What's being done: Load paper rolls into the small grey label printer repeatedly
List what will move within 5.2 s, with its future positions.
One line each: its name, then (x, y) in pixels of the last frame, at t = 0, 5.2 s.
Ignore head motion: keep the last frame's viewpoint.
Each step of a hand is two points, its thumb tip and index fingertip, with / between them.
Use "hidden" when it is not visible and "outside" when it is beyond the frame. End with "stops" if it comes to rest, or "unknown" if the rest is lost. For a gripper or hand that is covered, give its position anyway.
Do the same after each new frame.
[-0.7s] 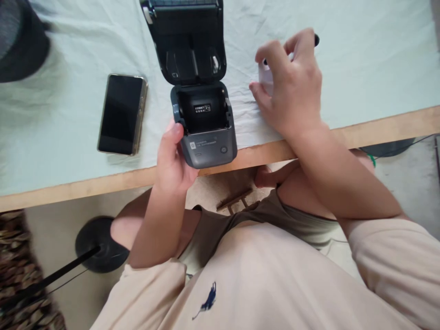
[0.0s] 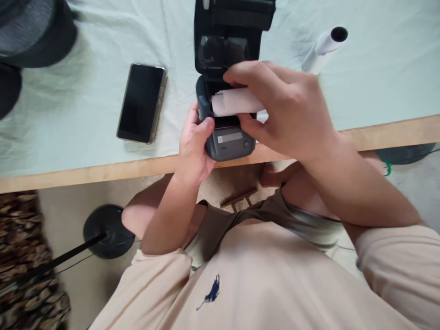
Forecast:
white paper roll with wide black core: (324, 50) (256, 86)
left hand: (213, 111)/(217, 101) (213, 113)/(221, 110)
right hand: (249, 111)/(218, 89) (257, 101)/(230, 36)

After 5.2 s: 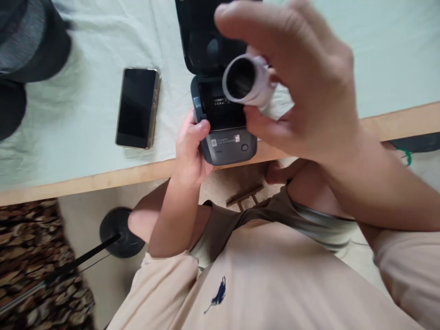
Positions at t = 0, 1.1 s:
white paper roll with wide black core: (250, 81) (230, 123)
left hand: (206, 114)/(215, 109) (226, 141)/(216, 114)
right hand: (253, 97)/(216, 26) (269, 36)/(222, 59)

